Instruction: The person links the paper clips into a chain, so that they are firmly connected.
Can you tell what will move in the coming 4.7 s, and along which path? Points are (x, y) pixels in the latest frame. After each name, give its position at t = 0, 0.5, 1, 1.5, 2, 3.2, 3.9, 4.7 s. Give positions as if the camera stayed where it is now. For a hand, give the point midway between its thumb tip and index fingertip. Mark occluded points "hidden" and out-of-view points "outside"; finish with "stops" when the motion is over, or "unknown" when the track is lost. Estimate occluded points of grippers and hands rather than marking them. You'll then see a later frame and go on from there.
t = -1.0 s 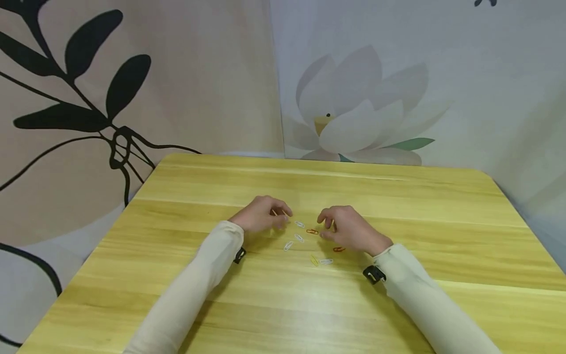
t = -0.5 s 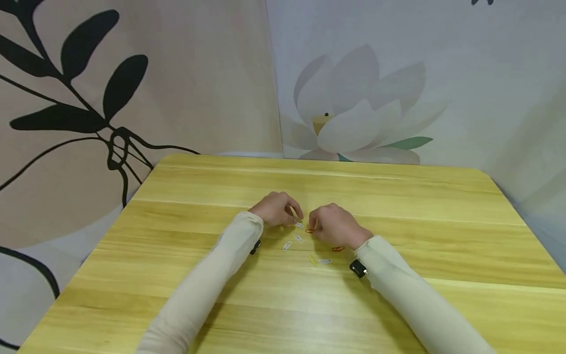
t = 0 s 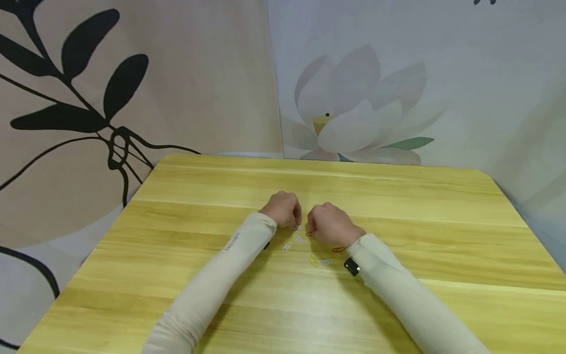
red paper clip: (310, 233) (309, 235) (309, 235) (308, 235) (306, 224) stops
right hand: (306, 235) (311, 233) (311, 234) (308, 234) (300, 228) (302, 222) (300, 221) (298, 219)

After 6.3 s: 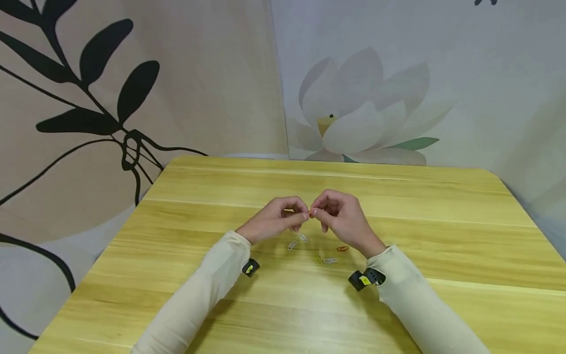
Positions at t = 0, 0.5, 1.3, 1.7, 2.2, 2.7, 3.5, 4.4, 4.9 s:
right hand: (305, 212) (306, 213) (311, 228) (323, 239) (335, 246) (336, 246) (338, 247) (340, 247) (336, 245)

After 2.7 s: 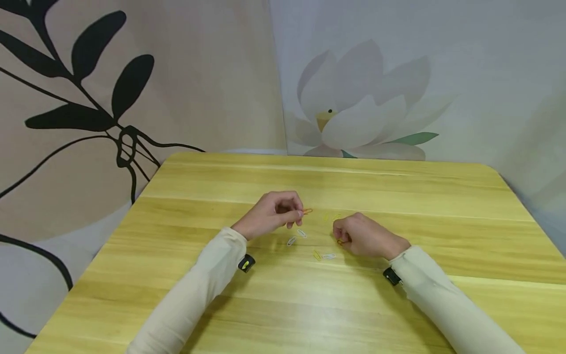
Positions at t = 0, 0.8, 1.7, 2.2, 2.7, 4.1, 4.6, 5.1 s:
red paper clip: (307, 211) (307, 213) (308, 214) (311, 220) stops
red paper clip: (341, 242) (339, 244) (339, 244) (338, 242) (330, 229) (319, 221) (316, 220) (316, 216)
left hand: (297, 215) (297, 218) (298, 218) (301, 224) (302, 223) stops
right hand: (335, 242) (337, 243) (339, 243) (335, 242) (324, 231) (315, 225) (311, 226) (313, 218)

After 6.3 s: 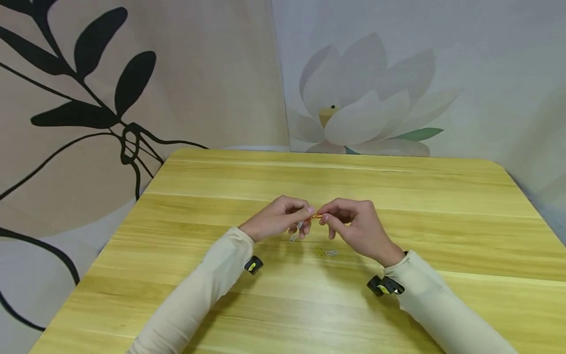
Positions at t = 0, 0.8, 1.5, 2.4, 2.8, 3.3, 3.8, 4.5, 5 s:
white paper clip: (332, 253) (332, 253) (332, 253) (330, 253) (330, 246) (329, 239) (327, 233) (327, 227) (327, 224)
right hand: (315, 216) (317, 216) (321, 245) (325, 248) (322, 249) (321, 239) (322, 233) (321, 229) (322, 224)

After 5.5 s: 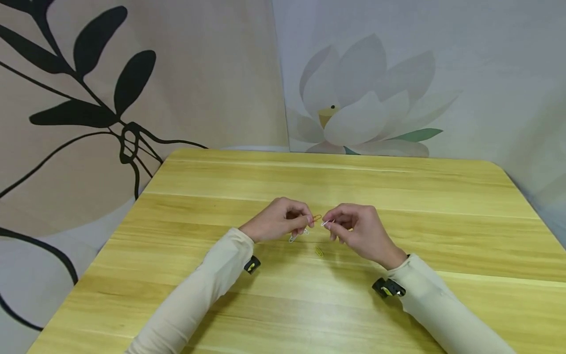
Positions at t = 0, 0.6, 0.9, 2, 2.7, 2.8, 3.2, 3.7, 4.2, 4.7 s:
right hand: (320, 224) (319, 221) (316, 224) (314, 227) (318, 228) (315, 236) (314, 250) (318, 248) (313, 246) (314, 243)

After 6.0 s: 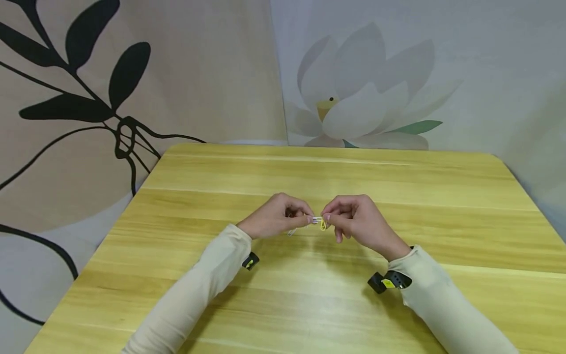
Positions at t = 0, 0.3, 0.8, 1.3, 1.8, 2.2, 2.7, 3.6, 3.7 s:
yellow paper clip: (324, 224) (324, 223) (325, 219) (328, 213) (323, 211) stops
right hand: (317, 218) (318, 218) (320, 213) (323, 207) (320, 206) (322, 205) (321, 207) stops

